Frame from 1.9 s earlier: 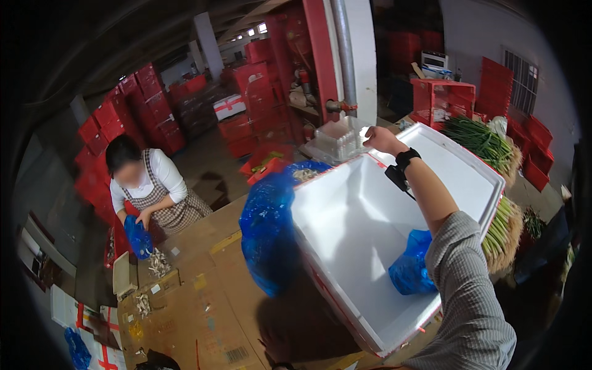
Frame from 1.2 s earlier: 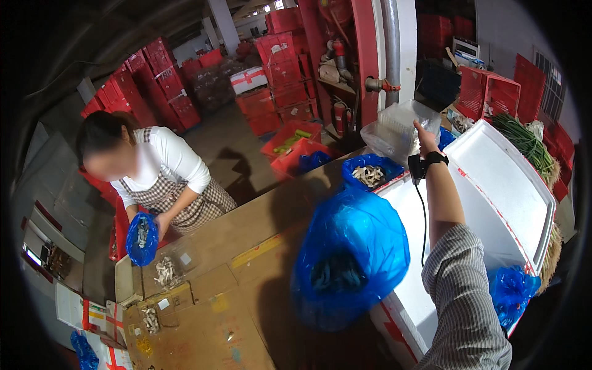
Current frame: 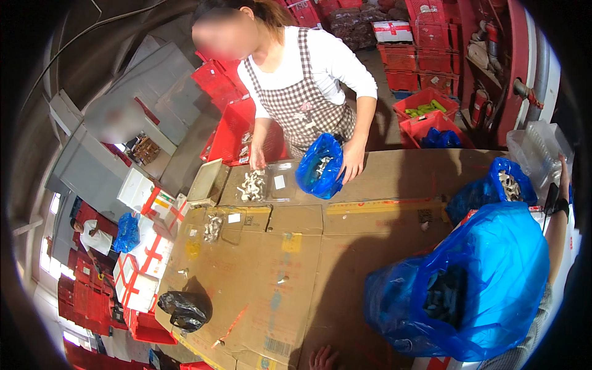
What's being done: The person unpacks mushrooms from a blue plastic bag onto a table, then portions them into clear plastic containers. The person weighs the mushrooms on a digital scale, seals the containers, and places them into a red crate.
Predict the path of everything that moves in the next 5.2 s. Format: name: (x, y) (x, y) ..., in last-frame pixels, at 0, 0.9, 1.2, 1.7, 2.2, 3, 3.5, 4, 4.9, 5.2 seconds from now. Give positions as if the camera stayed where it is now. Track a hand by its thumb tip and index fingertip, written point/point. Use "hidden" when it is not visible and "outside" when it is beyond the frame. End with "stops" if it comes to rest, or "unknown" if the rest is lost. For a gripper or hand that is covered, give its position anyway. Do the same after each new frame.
stack of clear plastic containers: (544, 153) (531, 140) (536, 142) (537, 139) (543, 147) (536, 150) (282, 282) stops
clear plastic clamshell container: hidden hidden hidden hidden hidden (406, 152) (406, 152) (321, 270) (323, 306) (316, 312)
right hand: (564, 157)/(561, 155) (551, 142)/(545, 141) (547, 138)/(553, 165) (547, 130)/(550, 145) (538, 146)/(557, 151) (544, 147)/(546, 149) (462, 351)/(465, 344) (315, 306)/(321, 286) outside/(303, 342) outside/(299, 343)

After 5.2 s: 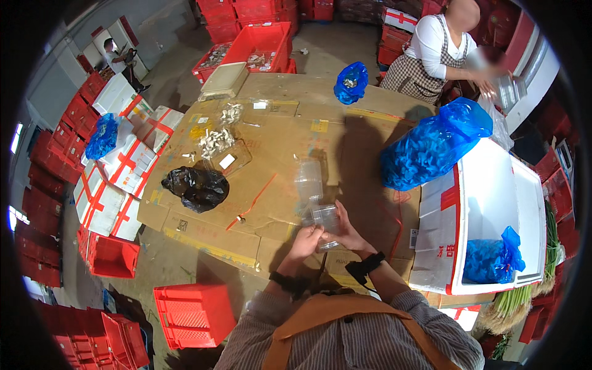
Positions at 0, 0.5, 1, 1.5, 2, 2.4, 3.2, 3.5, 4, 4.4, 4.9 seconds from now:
clear plastic clamshell container: hidden hidden (315, 175) (352, 220) (380, 225) stops
clear plastic clamshell container: hidden hidden hidden hidden hidden (298, 182) (270, 141) stops
clear plastic clamshell container: hidden hidden hidden hidden hidden hidden hidden (296, 206) (304, 184) stops
clear plastic clamshell container: hidden hidden hidden hidden hidden hidden hidden hidden hidden (292, 224) (354, 227)
clear plastic clamshell container: (317, 203) (305, 199) (269, 181) (272, 217) (295, 209) (262, 203) (280, 209) (251, 212) (258, 209) (249, 228) (246, 212)
left hand: (322, 225)/(327, 234) (314, 226)/(315, 230) (275, 212)/(273, 221) (280, 233)/(280, 240) (301, 232)/(307, 238) (277, 229)/(278, 239) (298, 239)/(292, 246) (250, 245)/(253, 257) (257, 237)/(258, 250) (251, 241)/(254, 246) (274, 228)/(262, 214)
right hand: (323, 236)/(336, 202) (318, 235)/(325, 198) (332, 198)/(341, 180) (370, 224)/(374, 207) (303, 242)/(311, 214) (322, 219)/(332, 202) (306, 249)/(314, 211) (314, 217)/(316, 200) (268, 247)/(272, 214) (311, 241)/(315, 222) (373, 247)/(374, 236)

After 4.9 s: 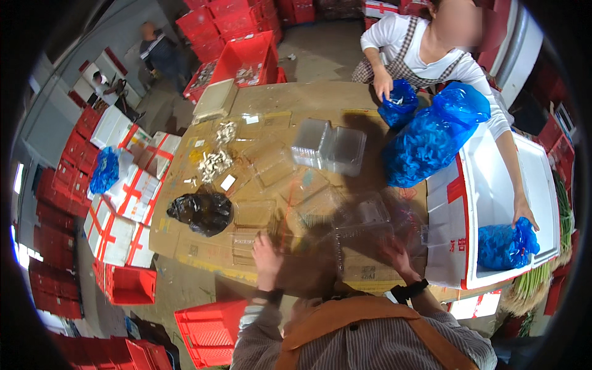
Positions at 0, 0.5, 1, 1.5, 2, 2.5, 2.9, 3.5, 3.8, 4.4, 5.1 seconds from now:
large blue bag of mushrooms: (433, 137) (433, 137) (433, 137) (433, 137) (433, 137) (433, 137) (433, 137) (421, 141) (434, 176) (383, 260) (391, 251)
clear plastic clamshell container: (407, 222) (407, 222) (407, 222) (407, 232) (385, 210) (356, 196) (330, 189) (336, 204) stops
clear plastic clamshell container: (363, 231) (369, 220) (341, 213) (341, 213) (323, 234) (313, 254) (310, 257) (308, 261) stops
clear plastic clamshell container: (253, 231) (251, 234) (243, 228) (242, 220) stops
left hand: (282, 243)/(269, 231) (285, 256)/(283, 252) (271, 259)/(261, 250) (314, 263)/(316, 242) (316, 273)/(309, 261) (298, 287)/(295, 276) (292, 285)/(287, 271) (285, 285)/(281, 276) (292, 278)/(288, 273) (362, 297)/(374, 260) (420, 295)/(415, 242)
right hand: (385, 249)/(384, 237) (385, 244)/(381, 237) (377, 234)/(386, 217) (382, 258)/(384, 249) (392, 236)/(392, 233) (348, 221)/(347, 217) (341, 207)/(345, 186) (455, 133)/(448, 136) (480, 144)/(470, 143) (424, 241)/(414, 240) (440, 255)/(439, 234)

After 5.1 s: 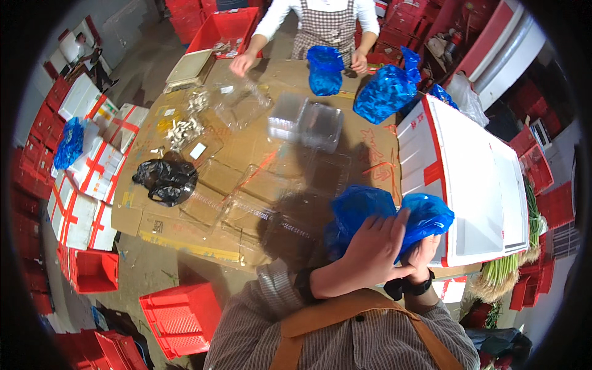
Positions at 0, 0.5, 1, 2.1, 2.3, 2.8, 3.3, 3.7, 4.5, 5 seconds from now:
large blue bag of mushrooms: (379, 222) (385, 227) (337, 217) (334, 211) (335, 211) (332, 212) (346, 220) (338, 228) (330, 224) (326, 224)
left hand: (410, 268)/(405, 213) (392, 254)/(391, 246) (359, 264)/(367, 251) (356, 228)/(352, 227) (362, 226)/(357, 223) (345, 203)/(341, 207) (360, 219)/(354, 220) (313, 205)/(311, 213) (270, 189)/(277, 194) (263, 186)/(267, 185)
right hand: (427, 229)/(424, 208) (434, 231)/(418, 208) (383, 238)/(377, 231) (383, 255)/(379, 256) (388, 251)/(384, 254) (396, 245)/(393, 253) (410, 250)/(404, 248) (404, 234)/(399, 239) (399, 224)/(394, 225) (397, 223)/(393, 229)

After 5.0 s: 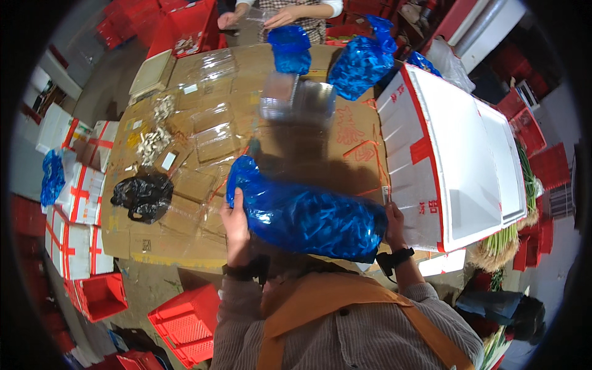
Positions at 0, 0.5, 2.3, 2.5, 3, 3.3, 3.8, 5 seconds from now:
large blue bag of mushrooms: (310, 217) (312, 221) (345, 218) (324, 214) (272, 213) (262, 211) (283, 212) (294, 188)
left hand: (236, 190)/(242, 187) (226, 188)/(231, 184) (219, 241)/(228, 232) (200, 236)/(208, 226) (178, 235)/(187, 230) (183, 237)/(191, 234) (186, 232)/(193, 229) (166, 196)/(174, 195)
right hand: (387, 205)/(384, 212) (406, 214)/(397, 222) (530, 157)/(508, 149) (511, 142)/(486, 134) (460, 78)/(456, 108) (465, 51)/(451, 88) (480, 84)/(475, 116) (505, 76)/(493, 95)

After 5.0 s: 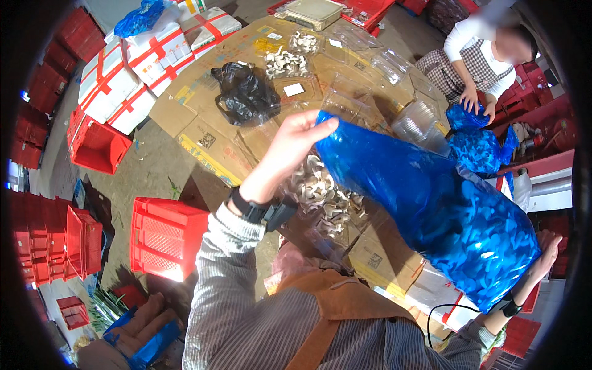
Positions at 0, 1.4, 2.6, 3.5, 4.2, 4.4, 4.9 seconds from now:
large blue bag of mushrooms: (439, 208) (446, 140) (448, 145) (480, 240) (480, 245) (481, 252) (487, 249)
left hand: (336, 123)/(340, 129) (329, 76)/(335, 80) (341, 55)/(347, 59) (424, 125)/(428, 129) (410, 149)/(414, 153) (417, 151)/(420, 155) (417, 148)/(420, 152)
right hand: (558, 235)/(545, 241) (547, 129)/(536, 149) (558, 170)/(546, 190) (551, 292)/(537, 302) (553, 285)/(538, 300) (551, 294)/(536, 307) unknown

